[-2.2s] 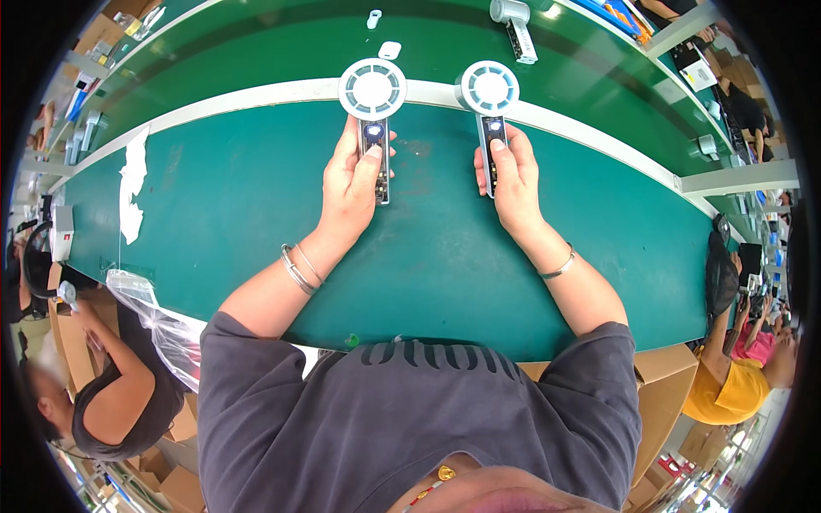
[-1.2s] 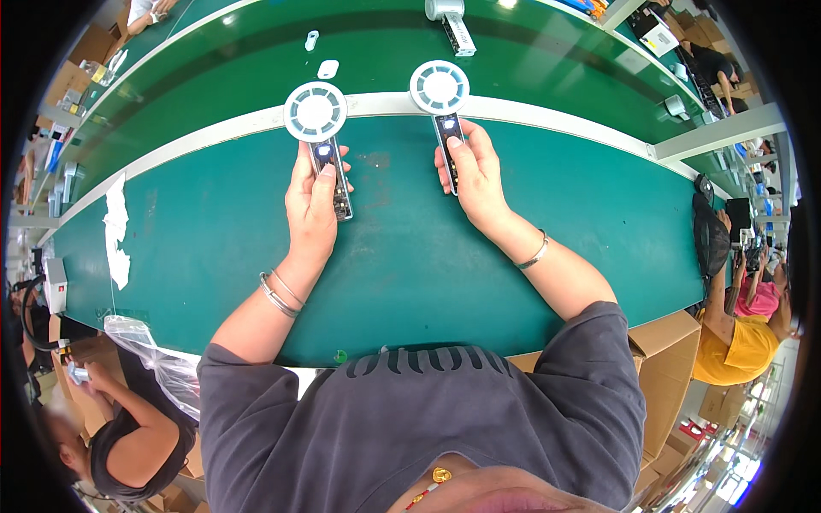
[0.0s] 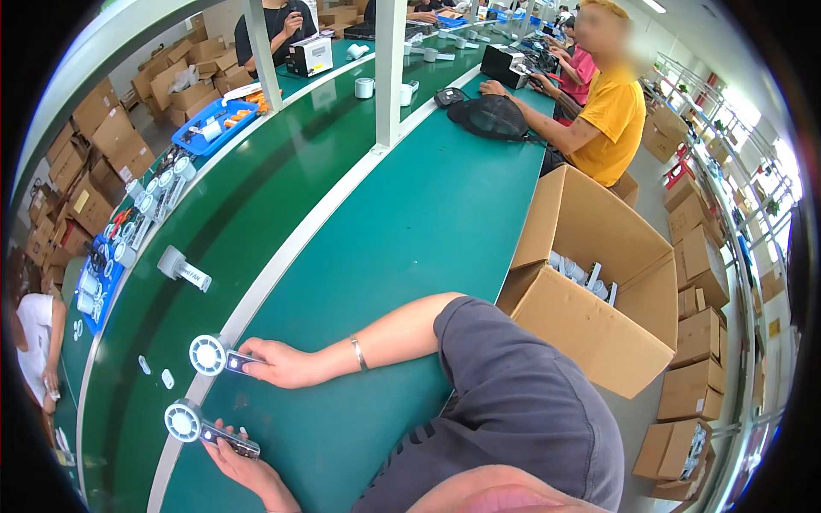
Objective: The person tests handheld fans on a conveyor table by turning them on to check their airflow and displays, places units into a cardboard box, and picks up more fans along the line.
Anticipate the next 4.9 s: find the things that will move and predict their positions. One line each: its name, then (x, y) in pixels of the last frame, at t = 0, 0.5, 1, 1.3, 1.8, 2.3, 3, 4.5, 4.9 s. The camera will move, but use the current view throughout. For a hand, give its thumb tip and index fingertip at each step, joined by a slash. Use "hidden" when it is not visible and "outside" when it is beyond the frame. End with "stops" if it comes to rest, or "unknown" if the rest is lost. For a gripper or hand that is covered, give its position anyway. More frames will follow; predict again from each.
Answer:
pale blue handheld fan: (205, 431) (201, 428) (197, 426) (195, 426) (195, 426) (194, 424) (192, 419) (203, 423) (203, 427)
pale blue handheld fan: (227, 360) (223, 352) (225, 335) (228, 338) (233, 323) (267, 302) (366, 247) (402, 219) (378, 345)
left hand: (216, 440)/(205, 425) (214, 437)/(203, 421) (211, 438)/(195, 421) (212, 437)/(191, 423) (211, 435)/(190, 420) (211, 435)/(193, 417) (208, 432)/(188, 415) (217, 431)/(201, 414) (219, 434)/(214, 416)
right hand: (246, 369)/(243, 359) (241, 365)/(238, 354) (243, 349)/(240, 334) (244, 350)/(242, 337) (248, 338)/(249, 325) (282, 320)/(276, 304) (382, 278)/(372, 249) (396, 260)/(407, 226) (413, 364)/(387, 336)

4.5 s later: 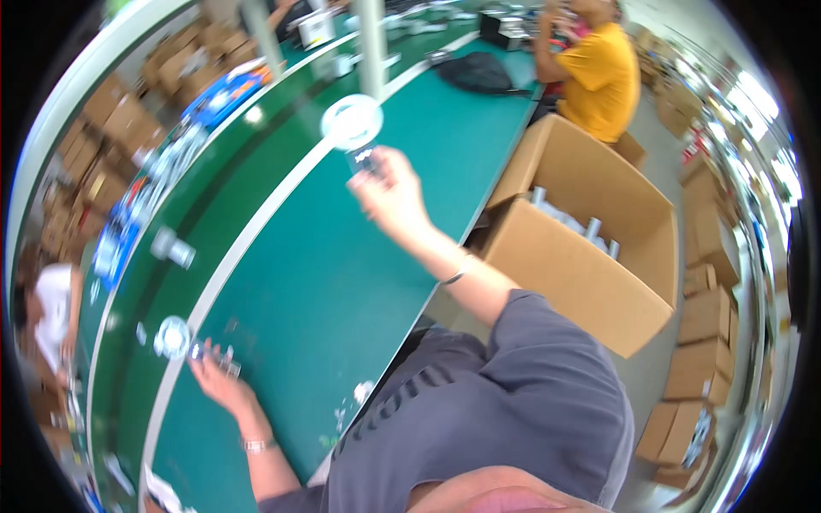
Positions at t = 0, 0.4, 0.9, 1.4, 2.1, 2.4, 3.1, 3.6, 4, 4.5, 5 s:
pale blue handheld fan: (194, 349) (192, 350) (202, 340) (206, 333) (201, 347) (202, 347) (205, 344) (207, 341) (210, 341) (203, 345) (196, 346)
pale blue handheld fan: (359, 146) (342, 259) (378, 280) (569, 199) (319, 308) (578, 177) (328, 73) (425, 199) (216, 152) (609, 190) (567, 134)
left hand: (204, 355)/(194, 342) (206, 355)/(204, 341) (215, 349)/(192, 339) (219, 345)/(196, 336) (212, 355)/(200, 342) (214, 357)/(203, 344) (216, 354)/(205, 342) (218, 352)/(206, 338) (219, 353)/(205, 341) (211, 355)/(203, 343) (201, 357)/(203, 346)
right hand: (354, 179)/(367, 153) (374, 278)/(351, 252) (404, 287)/(383, 270) (527, 262)/(475, 157) (346, 311)/(327, 296) (529, 243)/(476, 145) (295, 157)/(325, 89) (372, 256)/(356, 159) (237, 209)/(228, 170) (441, 168)/(441, 103) (578, 156)/(561, 149)

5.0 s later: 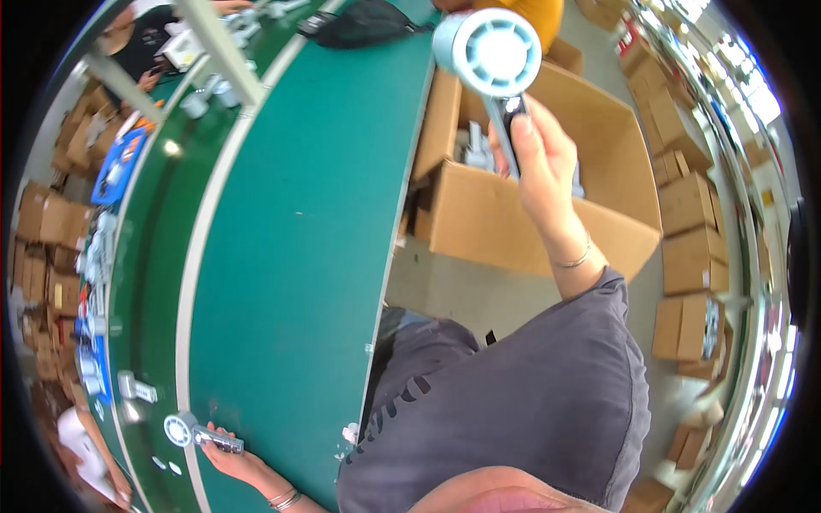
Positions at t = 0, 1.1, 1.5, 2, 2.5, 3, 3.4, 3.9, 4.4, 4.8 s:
pale blue handheld fan: (198, 433) (193, 457) (192, 451) (176, 387) (184, 377) (268, 342) (148, 349) (100, 319) (115, 436) (308, 353)
pale blue handheld fan: (498, 85) (501, 184) (489, 208) hidden hidden hidden hidden hidden hidden hidden
left hand: (207, 442)/(204, 429) (194, 460)/(194, 448) (197, 456)/(197, 447) (191, 390)/(168, 392) (199, 388)/(172, 381) (196, 405)/(191, 390) (203, 395)/(200, 383) (202, 401)/(199, 390) (203, 403)/(199, 391) (194, 397)/(189, 385)
right hand: (521, 116)/(494, 106) (516, 186)/(528, 187) (486, 222)/(498, 228) (392, 95)/(383, 86) (221, 395)/(189, 366) (291, 339)/(284, 326) (171, 370)/(146, 340) (131, 412)/(121, 359) (174, 466)/(147, 425) (337, 364)/(352, 345)

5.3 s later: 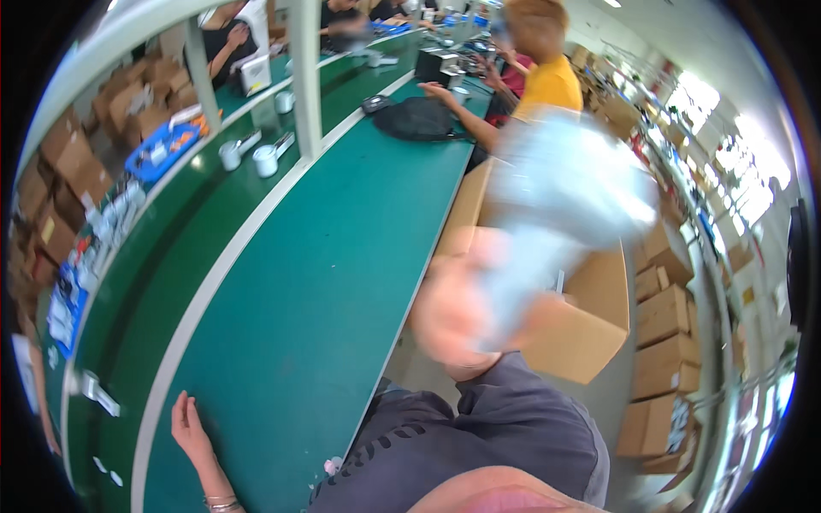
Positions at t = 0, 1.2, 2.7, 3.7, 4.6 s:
pale blue handheld fan: (552, 221) (261, 214) (274, 186) (142, 299) (133, 288)
left hand: (187, 405)/(184, 393) (189, 429)/(188, 419) (190, 431)/(188, 420) unknown
right hand: (550, 299)/(484, 253) (269, 288)/(259, 244) (271, 278)/(270, 248) (176, 295)/(188, 304) (141, 289)/(154, 281)

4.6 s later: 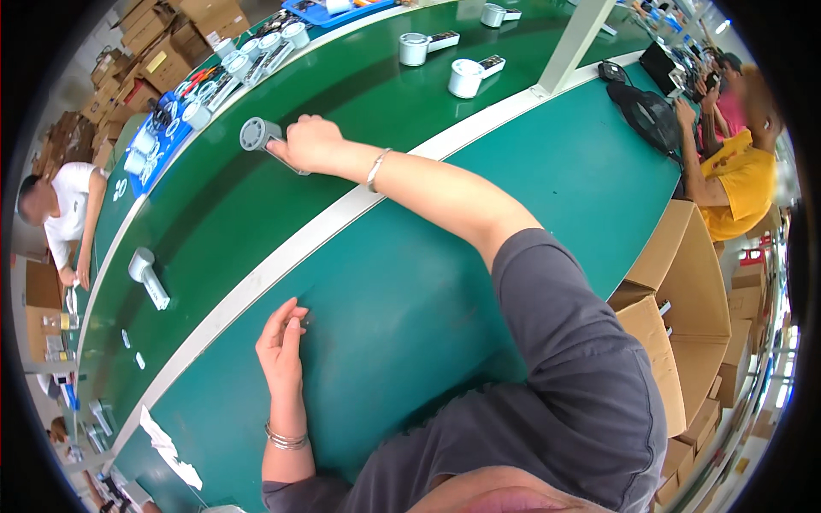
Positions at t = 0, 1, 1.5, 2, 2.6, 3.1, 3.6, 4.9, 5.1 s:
pale blue handheld fan: (272, 142) (228, 182) stops
pale blue handheld fan: (475, 74) (463, 81) (308, 156) (298, 240) (283, 310) (279, 305) (272, 312) (265, 314) (263, 314)
pale blue handheld fan: (425, 46) (425, 46) (425, 46) (408, 56) (433, 172) (360, 255) (367, 256) stops
left hand: (297, 320)/(295, 301) (238, 436)/(333, 233) (327, 157)/(331, 152) (310, 253)/(315, 237) (298, 318)/(300, 293) (285, 311)/(291, 295) (276, 323)/(282, 303) (271, 327)/(272, 303) (269, 330)/(270, 305)
right hand: (278, 144)/(298, 139) (493, 79)/(487, 69) (345, 190)/(350, 167) (427, 56)/(418, 42) (457, 193)/(454, 178) (375, 250)/(376, 238) (368, 261)/(365, 236) (363, 268)/(362, 237) (361, 270)/(360, 239)

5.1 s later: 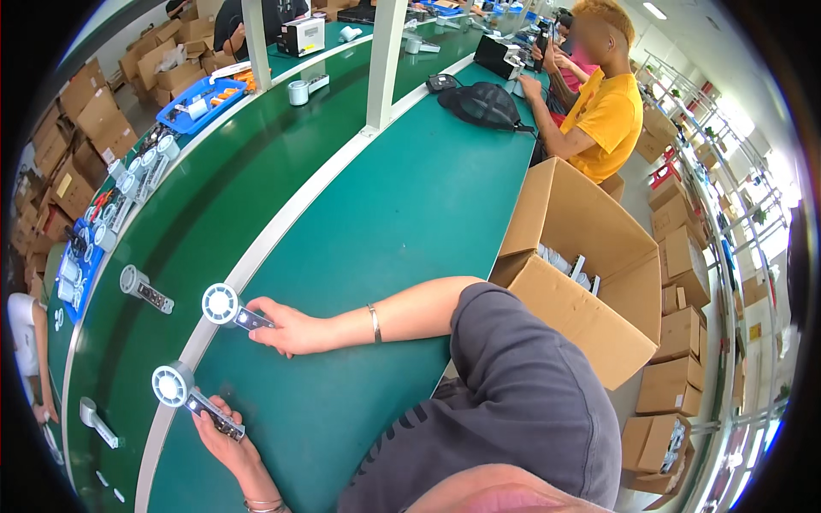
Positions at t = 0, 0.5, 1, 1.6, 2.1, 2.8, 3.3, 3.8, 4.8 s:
right hand: (255, 336)/(250, 312) (253, 333)/(248, 310) (257, 334)/(253, 308) (266, 325)/(260, 301) (266, 316)/(259, 293) (264, 317)/(254, 302) stops

